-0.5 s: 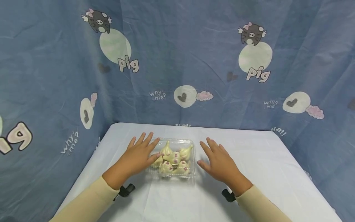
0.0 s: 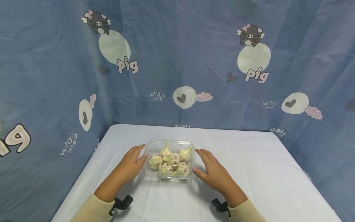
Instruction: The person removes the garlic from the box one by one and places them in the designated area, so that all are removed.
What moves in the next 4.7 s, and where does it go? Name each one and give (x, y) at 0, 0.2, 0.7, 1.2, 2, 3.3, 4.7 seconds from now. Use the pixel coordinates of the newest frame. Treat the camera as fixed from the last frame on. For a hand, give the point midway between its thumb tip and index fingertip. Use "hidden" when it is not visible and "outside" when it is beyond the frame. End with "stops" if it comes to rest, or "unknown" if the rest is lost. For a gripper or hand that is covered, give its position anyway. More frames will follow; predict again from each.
left hand: (141, 149) (134, 154) (135, 170) (135, 174) (135, 175) (137, 175) (138, 159)
right hand: (189, 158) (189, 162) (191, 171) (189, 177) (188, 177) (188, 175) (189, 163)

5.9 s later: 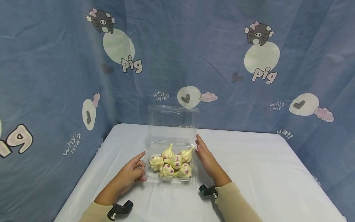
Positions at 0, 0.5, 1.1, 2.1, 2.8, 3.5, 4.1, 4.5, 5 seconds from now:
right hand: (192, 139) (187, 147) (188, 146) (175, 151) (171, 155) (170, 157) stops

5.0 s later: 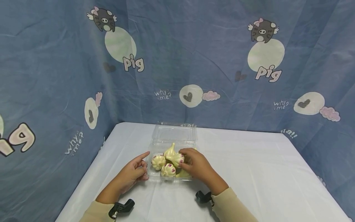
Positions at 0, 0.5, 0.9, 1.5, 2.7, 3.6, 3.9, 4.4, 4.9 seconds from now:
cream and purple garlic bulb: (178, 159) (180, 156) (181, 154) (187, 150) (199, 146) (209, 149) (212, 150) (217, 151) (223, 153)
right hand: (174, 158) (176, 154) (178, 152) (183, 148) (195, 144) (205, 148) (208, 149) (212, 150) (219, 151)

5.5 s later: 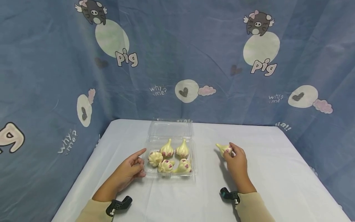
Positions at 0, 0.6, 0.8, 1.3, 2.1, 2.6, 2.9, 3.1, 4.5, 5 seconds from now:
cream and purple garlic bulb: (226, 150) (231, 150) stops
right hand: (222, 147) (228, 147) (229, 148) (229, 148) (228, 147) (228, 147) (229, 147) (229, 147) (223, 143) (207, 148)

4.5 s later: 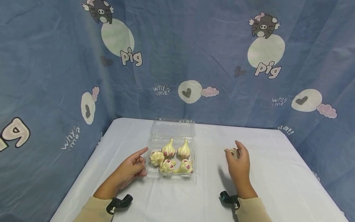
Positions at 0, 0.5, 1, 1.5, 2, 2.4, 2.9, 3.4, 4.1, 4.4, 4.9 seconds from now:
right hand: (225, 145) (209, 150) (198, 155) (193, 158) (189, 160) (189, 160) (184, 158) (180, 157) (177, 158) (177, 161) (176, 163)

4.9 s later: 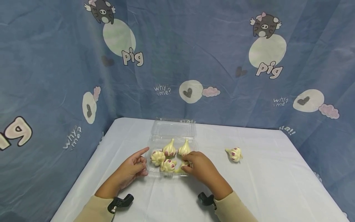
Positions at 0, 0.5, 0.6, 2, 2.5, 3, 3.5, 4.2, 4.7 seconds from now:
cream and purple garlic bulb: (186, 167) (186, 167) (185, 166) (186, 160) (189, 157) (195, 152) (200, 149) (205, 148) (210, 147)
right hand: (176, 162) (178, 161) (177, 162) (180, 157) (183, 153) (191, 148) (195, 146) (200, 144) (206, 143)

